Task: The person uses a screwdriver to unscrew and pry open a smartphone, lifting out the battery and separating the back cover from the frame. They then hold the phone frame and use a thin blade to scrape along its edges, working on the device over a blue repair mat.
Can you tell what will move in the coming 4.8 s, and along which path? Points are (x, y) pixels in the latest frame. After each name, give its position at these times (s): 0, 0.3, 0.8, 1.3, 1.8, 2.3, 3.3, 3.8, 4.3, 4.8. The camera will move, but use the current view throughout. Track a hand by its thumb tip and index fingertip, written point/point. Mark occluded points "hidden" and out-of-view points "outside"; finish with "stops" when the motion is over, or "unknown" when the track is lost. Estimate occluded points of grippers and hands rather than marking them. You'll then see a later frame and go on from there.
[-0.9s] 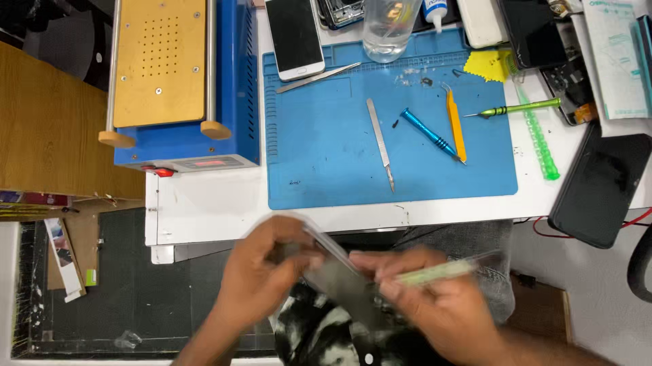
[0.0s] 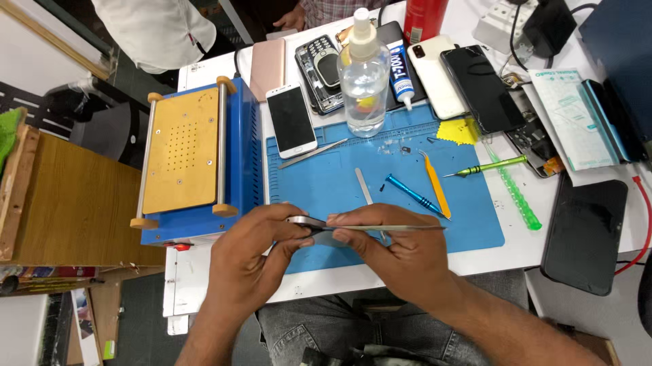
silver-edged smartphone with dark back: (324, 226) (322, 229) (319, 239) (321, 247) stops
thin printed prying card: (387, 228) (374, 238) (379, 254) (386, 265) (397, 267) (384, 277) (385, 251) (387, 255) (389, 268) (384, 272)
left hand: (304, 239)/(302, 233) (301, 242)/(299, 238) (312, 261)/(310, 246) (289, 269)/(303, 260) (314, 275)/(310, 252) (305, 276)/(306, 260) (300, 280)/(306, 262) (303, 276)/(306, 258) stops
right hand: (343, 237)/(340, 223) (338, 240)/(336, 226) (338, 249)/(339, 240) (337, 261)/(336, 247) (354, 264)/(350, 252) (343, 272)/(342, 258) (349, 256)/(346, 249) (347, 258)/(344, 249) (350, 259)/(345, 257) (349, 263)/(341, 253)

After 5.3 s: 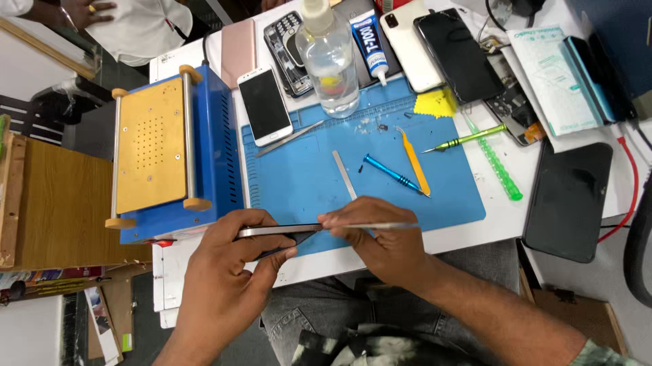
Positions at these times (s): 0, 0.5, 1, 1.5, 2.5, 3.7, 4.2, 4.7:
silver-edged smartphone with dark back: (302, 230) (305, 231) (303, 238) (306, 241) (301, 227) (313, 212) (318, 209) (322, 208)
thin printed prying card: (375, 226) (365, 245) (386, 248) (375, 267) (398, 244) (387, 205) (356, 184) (350, 185)
left hand: (285, 256)/(286, 241) (289, 257)/(290, 243) (287, 271)/(291, 248) (291, 268)/(294, 253) (280, 251)/(281, 238) (330, 229)/(316, 214) (325, 216)/(320, 214) (325, 214)/(321, 214)
right hand: (334, 232)/(331, 226) (338, 241)/(326, 233) (339, 241)/(338, 234) (338, 247)/(331, 241) (366, 230)/(354, 226) (365, 210)/(360, 202) (349, 205)/(348, 203) (358, 201)/(353, 181)

